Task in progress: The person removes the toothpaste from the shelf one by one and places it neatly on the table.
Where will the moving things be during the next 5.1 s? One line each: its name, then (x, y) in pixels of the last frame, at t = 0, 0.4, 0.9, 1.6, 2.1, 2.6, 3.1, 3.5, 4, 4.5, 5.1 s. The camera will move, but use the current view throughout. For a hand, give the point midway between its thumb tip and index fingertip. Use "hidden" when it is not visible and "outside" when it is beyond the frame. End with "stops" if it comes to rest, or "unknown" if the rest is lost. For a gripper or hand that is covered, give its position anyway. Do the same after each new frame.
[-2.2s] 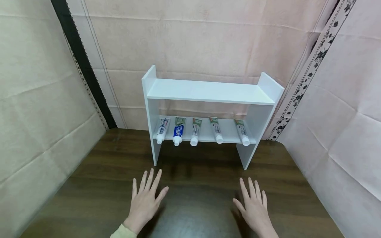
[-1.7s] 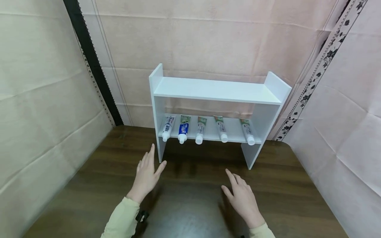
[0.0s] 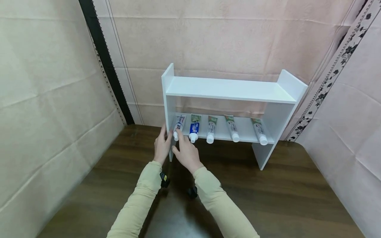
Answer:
white toothpaste tube with blue lettering: (179, 126) (179, 132) (181, 143) (188, 169) (185, 180) (177, 181) stops
blue and green toothpaste tube: (195, 128) (195, 128) (195, 128) (195, 128) (195, 128) (195, 128) (195, 128) (195, 128) (194, 128) (194, 132) (193, 137)
right hand: (173, 138) (173, 141) (179, 151) (187, 172) (182, 182) (174, 188) (173, 188) (176, 160) (188, 136) (191, 138) (192, 146)

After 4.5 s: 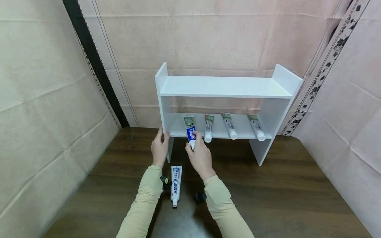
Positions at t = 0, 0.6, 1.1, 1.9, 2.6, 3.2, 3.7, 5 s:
blue and green toothpaste tube: (191, 132) (191, 137) (192, 147) (198, 181) (193, 181) stops
slim white and green toothpaste tube: (208, 128) (208, 128) (208, 128) (208, 128) (208, 128) (208, 128) (208, 128) (212, 139)
right hand: (188, 139) (190, 146) (193, 158) (198, 182) (189, 188) (189, 188) (198, 147) (209, 150)

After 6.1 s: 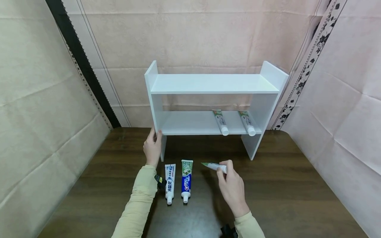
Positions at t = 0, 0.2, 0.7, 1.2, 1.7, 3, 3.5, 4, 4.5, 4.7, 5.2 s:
slim white and green toothpaste tube: (215, 167) (218, 169) (216, 171) (214, 174) stops
slim white and green toothpaste tube: (221, 122) (221, 122) (221, 122) (221, 122) (221, 122) (221, 126) (225, 131) (229, 139) (234, 148) (236, 152) (235, 172)
right hand: (219, 167) (219, 168) (216, 173) (215, 182) (214, 185) (220, 131) (225, 135) (229, 143) (235, 154) (236, 158) (236, 172)

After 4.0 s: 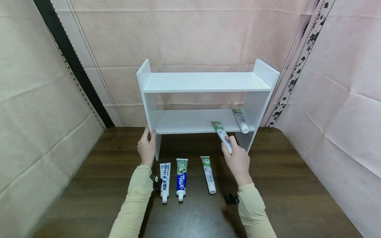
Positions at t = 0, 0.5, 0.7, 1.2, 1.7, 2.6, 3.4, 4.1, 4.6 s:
slim white and green toothpaste tube: (223, 137) (228, 146) (230, 150) (229, 170) (228, 173) (227, 177) stops
slim white and green toothpaste tube: (240, 121) (240, 121) (240, 121) (240, 121) (240, 121) (240, 121) (240, 121) (241, 125) (245, 130)
right hand: (223, 141) (229, 152) (230, 156) (230, 169) (227, 177) (226, 182) (241, 138) (241, 130) (243, 135)

